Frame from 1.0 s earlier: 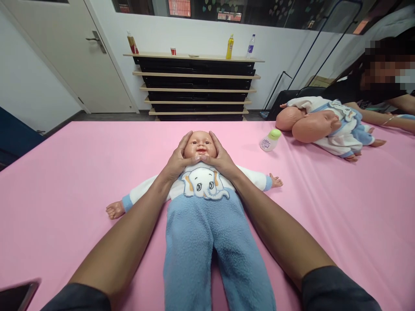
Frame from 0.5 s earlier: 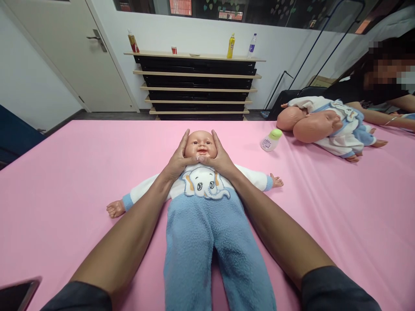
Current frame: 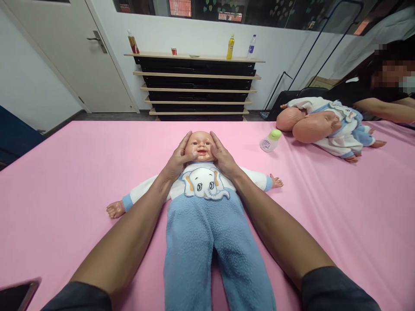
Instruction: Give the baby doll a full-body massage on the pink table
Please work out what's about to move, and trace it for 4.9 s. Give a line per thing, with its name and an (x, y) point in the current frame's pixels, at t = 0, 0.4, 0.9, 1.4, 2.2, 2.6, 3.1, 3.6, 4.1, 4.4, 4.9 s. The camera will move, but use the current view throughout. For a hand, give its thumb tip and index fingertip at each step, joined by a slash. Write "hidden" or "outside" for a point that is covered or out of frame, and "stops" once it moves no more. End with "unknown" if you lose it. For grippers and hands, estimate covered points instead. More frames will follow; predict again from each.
right hand: (211, 146)/(213, 131) (208, 150)/(212, 131) (205, 156)/(213, 131) (208, 151)/(212, 131) (205, 157)/(213, 131) (213, 150)/(212, 131) (209, 157)/(213, 131) (205, 159)/(213, 132) (211, 152)/(213, 132) (208, 157)/(213, 132) (205, 160)/(214, 132)

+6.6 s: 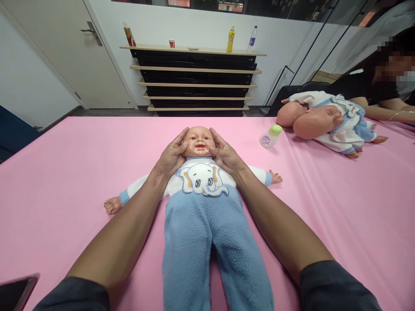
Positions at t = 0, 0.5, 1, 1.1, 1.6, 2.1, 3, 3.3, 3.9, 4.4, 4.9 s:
left hand: (189, 142)/(189, 127) (197, 152)/(189, 127) (200, 156)/(190, 128) (198, 153)/(190, 127) (200, 156)/(190, 127) (194, 148)/(189, 127) (198, 154)/(190, 127) (192, 147)/(190, 128) (191, 147)/(189, 128) (192, 148)/(190, 127) (197, 153)/(189, 127)
right hand: (210, 147)/(211, 127) (206, 152)/(211, 128) (203, 154)/(212, 127) (205, 152)/(212, 127) (202, 155)/(212, 127) (208, 147)/(212, 127) (205, 153)/(212, 128) (212, 142)/(212, 127) (211, 143)/(211, 127) (209, 149)/(211, 127) (206, 151)/(212, 127)

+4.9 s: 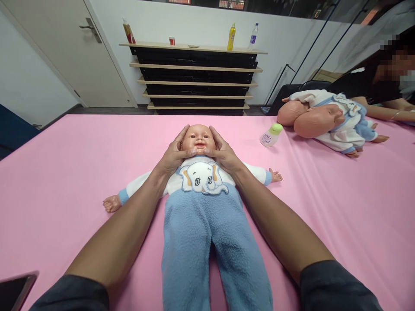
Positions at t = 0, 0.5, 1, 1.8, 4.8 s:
baby doll in blue and white elephant romper: (204, 202) (204, 202) (204, 202) (205, 210) (207, 221)
left hand: (197, 151)/(190, 125) (199, 154)/(190, 125) (187, 138)/(189, 126) (165, 182)/(163, 180) (155, 181)/(139, 159)

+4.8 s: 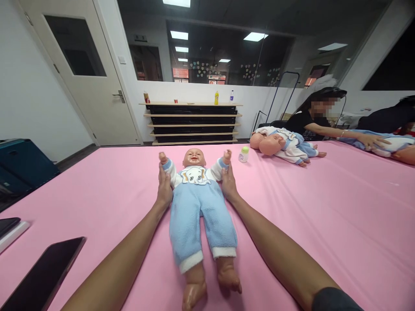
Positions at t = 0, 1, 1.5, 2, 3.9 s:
left hand: (168, 175)/(160, 163) (156, 174)/(145, 168) (178, 175)/(184, 166) (168, 173)/(156, 164) (175, 174)/(179, 165)
right hand: (225, 169)/(228, 159) (239, 168)/(241, 166) (203, 180)/(200, 171) (225, 170)/(229, 162) (214, 172)/(209, 166)

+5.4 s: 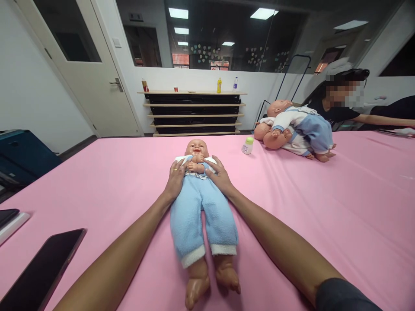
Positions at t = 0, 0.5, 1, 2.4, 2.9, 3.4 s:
left hand: (182, 167)/(190, 160) (159, 166)/(152, 157) (179, 167)/(185, 157) (182, 167)/(189, 159) unknown
right hand: (205, 171)/(205, 160) (239, 161)/(240, 158) (208, 167)/(206, 160) (206, 167)/(205, 161) (238, 161)/(229, 156) (212, 163)/(209, 159)

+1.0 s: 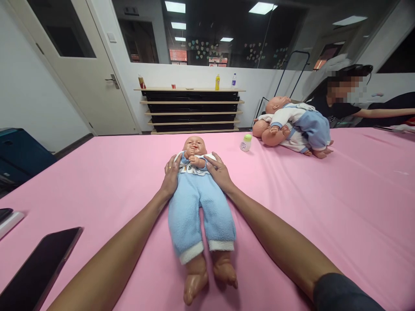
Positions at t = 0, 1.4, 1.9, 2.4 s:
right hand: (207, 164)/(205, 157) (204, 164)/(204, 158) (237, 158)/(227, 154) (210, 161)/(207, 156)

